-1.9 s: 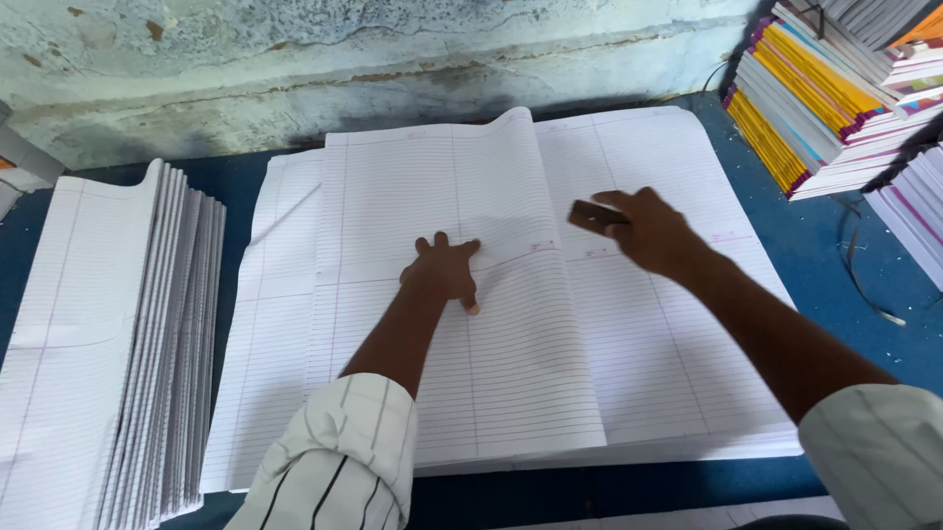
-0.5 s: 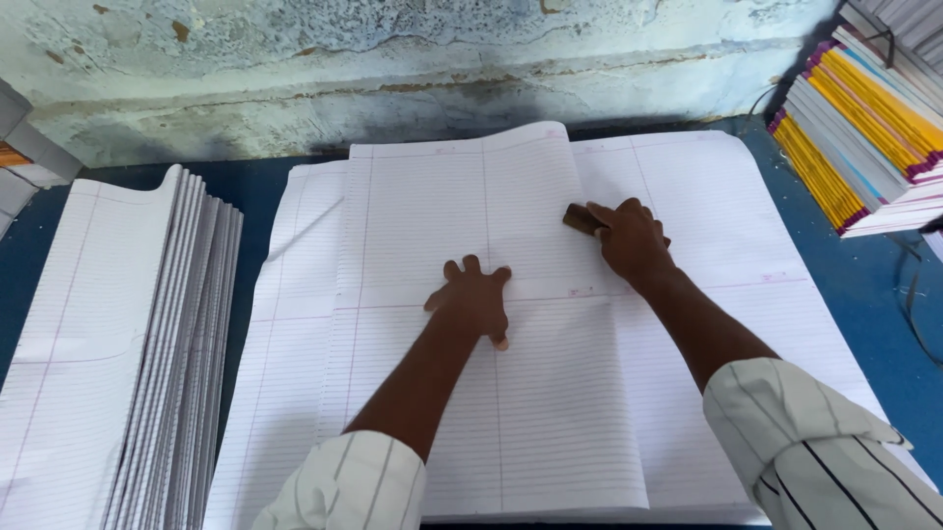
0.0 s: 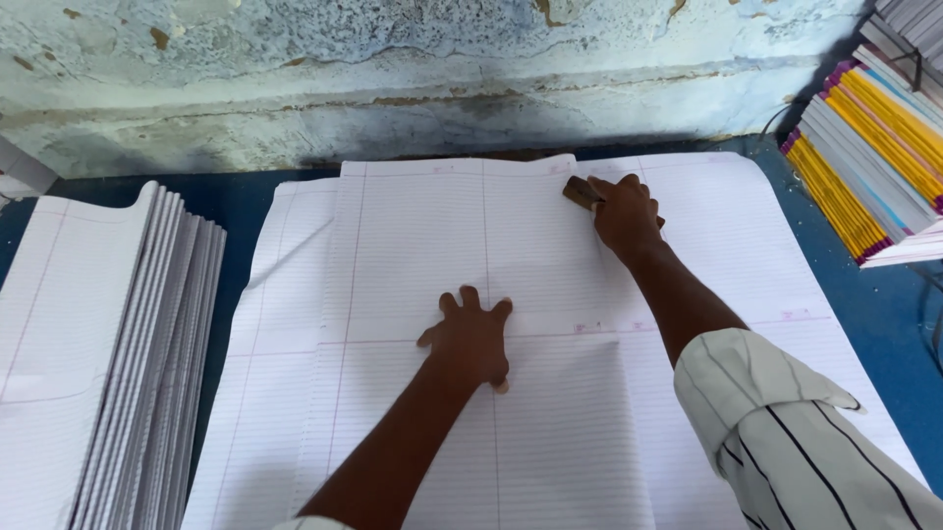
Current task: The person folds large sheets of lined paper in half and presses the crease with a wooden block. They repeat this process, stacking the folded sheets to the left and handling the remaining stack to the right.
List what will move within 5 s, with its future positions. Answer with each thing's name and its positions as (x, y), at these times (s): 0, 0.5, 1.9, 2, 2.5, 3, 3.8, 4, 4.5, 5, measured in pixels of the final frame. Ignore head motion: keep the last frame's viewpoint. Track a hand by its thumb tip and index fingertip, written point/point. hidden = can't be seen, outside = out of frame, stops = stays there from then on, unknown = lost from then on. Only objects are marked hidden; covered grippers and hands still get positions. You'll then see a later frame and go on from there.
brown wooden block: (601, 203) (598, 178) (630, 327) (630, 342) (633, 431) outside (687, 465) (708, 389) (730, 380) (727, 385)
left hand: (501, 395)/(505, 303) (497, 398)/(503, 302) (502, 378)/(498, 323) (502, 379)/(498, 324) (494, 372)/(493, 325) (494, 366)/(490, 327) (500, 372)/(488, 332) (496, 377)/(481, 335) (362, 353)/(338, 347) (334, 349)/(324, 356)
right hand: (595, 206)/(591, 180) (587, 182)/(589, 158) (621, 321)/(604, 290) (623, 335)/(606, 305) (632, 413)/(604, 379) (650, 499)/(612, 467) (677, 436)/(653, 394) (703, 363)/(699, 322) (709, 327)/(722, 334) (601, 336)/(632, 315)

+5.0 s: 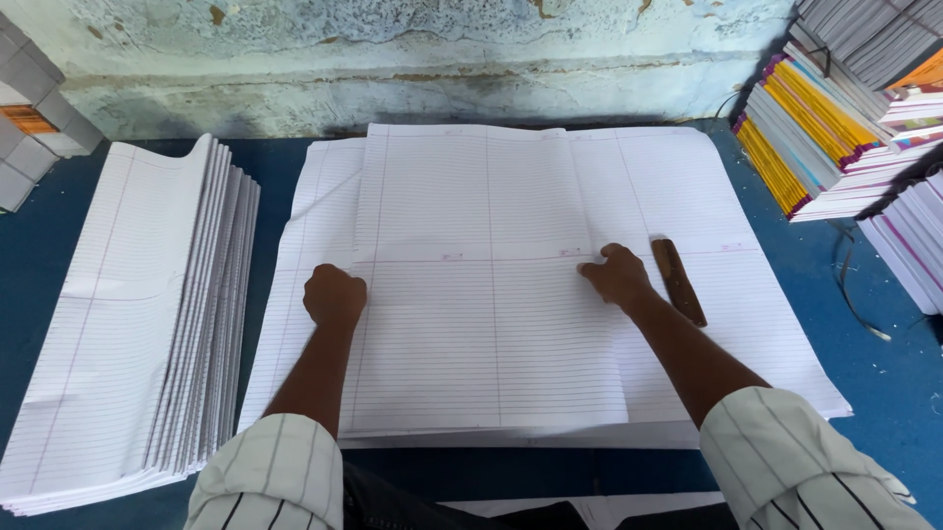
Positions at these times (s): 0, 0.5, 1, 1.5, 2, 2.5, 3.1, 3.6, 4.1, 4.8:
folded lined paper sheets: (485, 268) (531, 270) (523, 265) (515, 265) (508, 265) (497, 267) stops
left hand: (357, 284)/(349, 289) (408, 278)/(403, 281) (438, 282)/(431, 285) (442, 281)/(430, 277) (442, 282)/(429, 280) (435, 280)/(427, 281) (438, 284)/(426, 280) (440, 283)/(430, 280) (440, 280)/(433, 280) (429, 275)/(424, 273)
right hand: (581, 268)/(606, 255) (630, 238)/(636, 245) (559, 236)/(594, 217) (529, 258)/(543, 239) (540, 274)/(565, 232) (503, 286)/(528, 240) (482, 294)/(505, 248) (521, 264)/(539, 232) (517, 269)/(536, 232) (511, 276)/(531, 237)

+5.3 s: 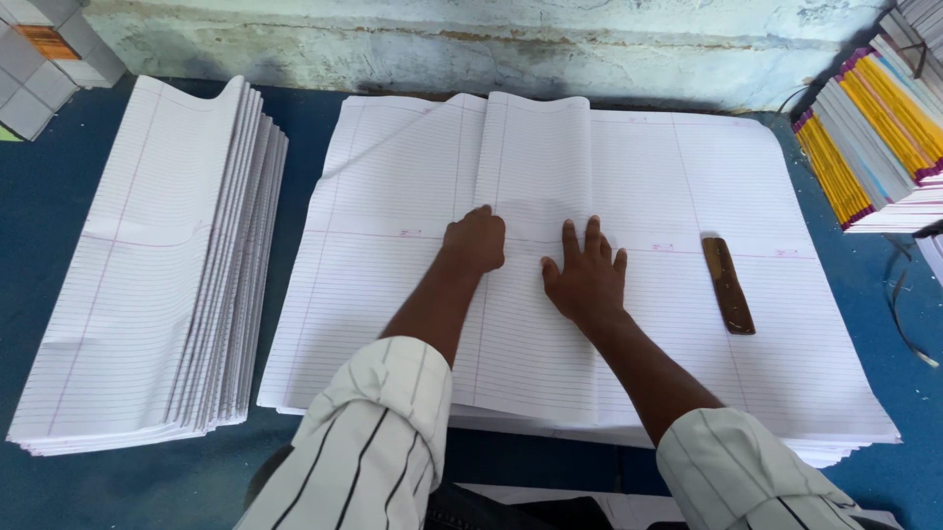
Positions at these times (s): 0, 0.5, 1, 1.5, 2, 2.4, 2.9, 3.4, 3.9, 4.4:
brown wooden block: (728, 284) (728, 284) (728, 286) (609, 209) (593, 253) (591, 213) (588, 146) (588, 112) (589, 127) (582, 179)
left hand: (490, 250)/(490, 241) (511, 280)/(492, 235) (508, 280)/(496, 219) (510, 280)/(498, 219) (509, 281)/(498, 215) (504, 285)/(495, 218) (500, 287)/(491, 214) stops
right hand: (546, 263)/(572, 223) (634, 236)/(642, 213) (712, 290)/(735, 282) (616, 218)/(599, 189) (586, 267)/(579, 237) (588, 228)/(583, 199) (584, 162)/(585, 138) (583, 128)/(588, 103) (584, 144)/(586, 119) (576, 194)/(573, 171)

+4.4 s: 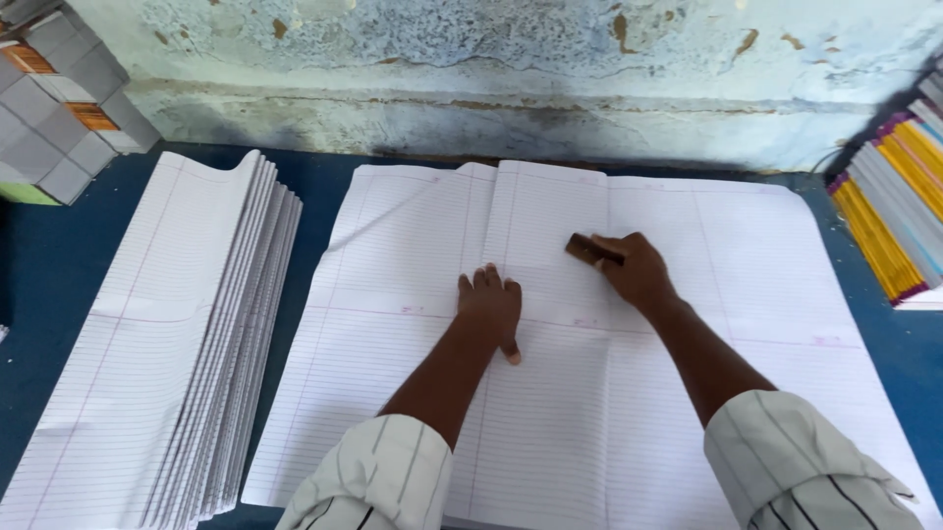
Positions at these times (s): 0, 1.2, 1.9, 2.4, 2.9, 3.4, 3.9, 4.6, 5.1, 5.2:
brown wooden block: (603, 256) (614, 355) (616, 459) outside (644, 526) (892, 450) outside outside stops
left hand: (513, 365)/(506, 277) (501, 389)/(510, 295) (505, 389)/(490, 303) (510, 387)/(483, 358) (516, 382)/(473, 367) (520, 406)/(465, 379) stops
right hand: (598, 263)/(595, 237) (609, 355)/(599, 325) (622, 444)/(593, 411) (621, 522)/(590, 487) (627, 501)/(619, 469) (870, 390)/(855, 381) outside outside (864, 357)/(863, 337) (792, 355)/(791, 333)

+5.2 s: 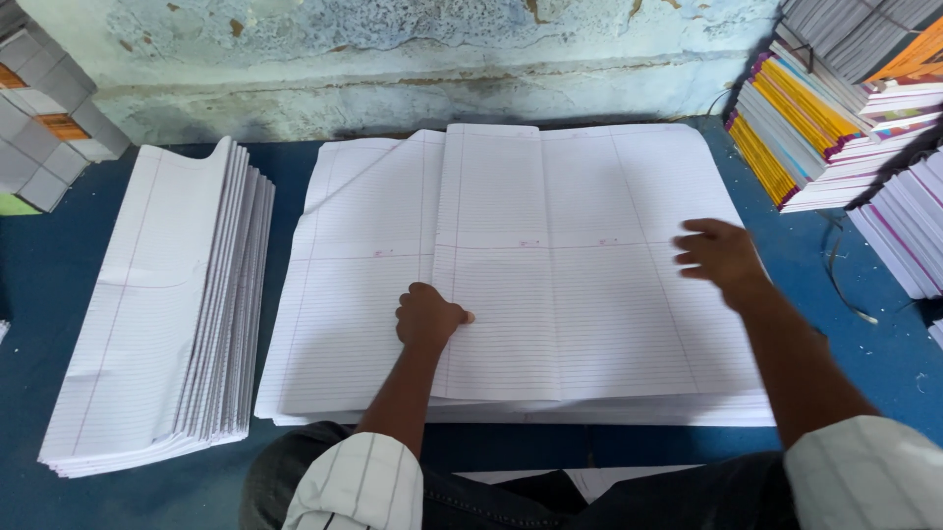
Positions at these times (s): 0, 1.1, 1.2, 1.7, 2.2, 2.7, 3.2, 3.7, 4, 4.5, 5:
folded lined paper sheets: (494, 255) (494, 251) (496, 248) (495, 240) (498, 252) (473, 231) (343, 202) (192, 217) (136, 250) (160, 280) (161, 280)
left hand: (475, 317)/(428, 304) (474, 310)/(427, 301) (470, 305)/(430, 303) (456, 292)/(440, 311) (463, 317)/(445, 302) (425, 299)/(421, 291) (282, 276)/(282, 261) (132, 306)/(112, 280) (66, 341)/(52, 317) (91, 372)/(67, 353) (103, 375)/(88, 327)
right hand: (682, 240)/(683, 227) (531, 290)/(545, 284) (533, 289)/(544, 280) (533, 281)/(539, 272) (524, 304)/(544, 285) (493, 286)/(517, 251) (356, 258)/(386, 223) (192, 288)/(229, 239) (130, 342)/(176, 281) (158, 377)/(207, 302) (146, 381)/(201, 312)

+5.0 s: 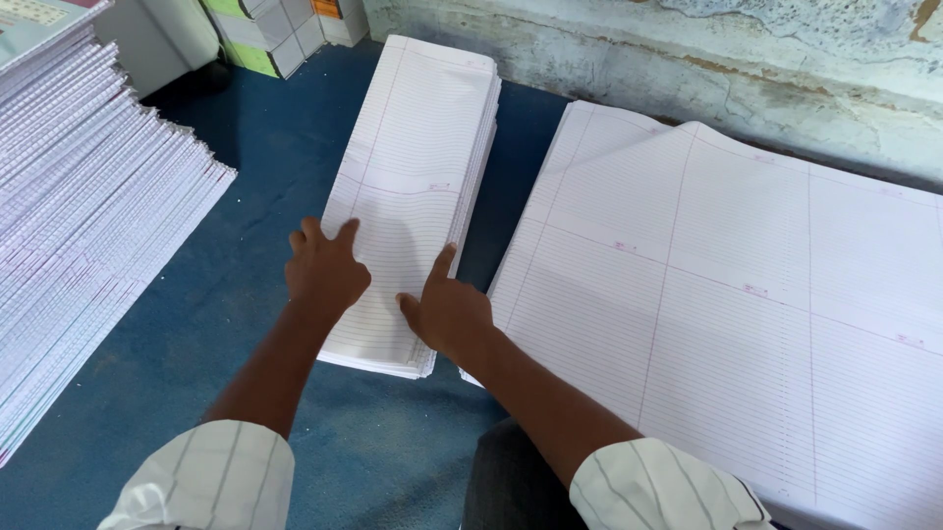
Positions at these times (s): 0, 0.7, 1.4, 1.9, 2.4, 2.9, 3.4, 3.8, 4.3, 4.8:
left hand: (349, 272)/(346, 221) (387, 273)/(417, 220) (419, 239)/(439, 200) (594, 264)/(607, 246) (719, 361)/(723, 342) (767, 408)/(774, 384) (840, 451)/(852, 428) (864, 468)/(877, 444) (873, 474)/(886, 445) (875, 473)/(888, 445)
right hand: (399, 300)/(455, 249) (397, 300)/(454, 253) (486, 252)/(516, 238) (663, 274)/(686, 319) (819, 372)/(833, 378) outside outside outside outside outside

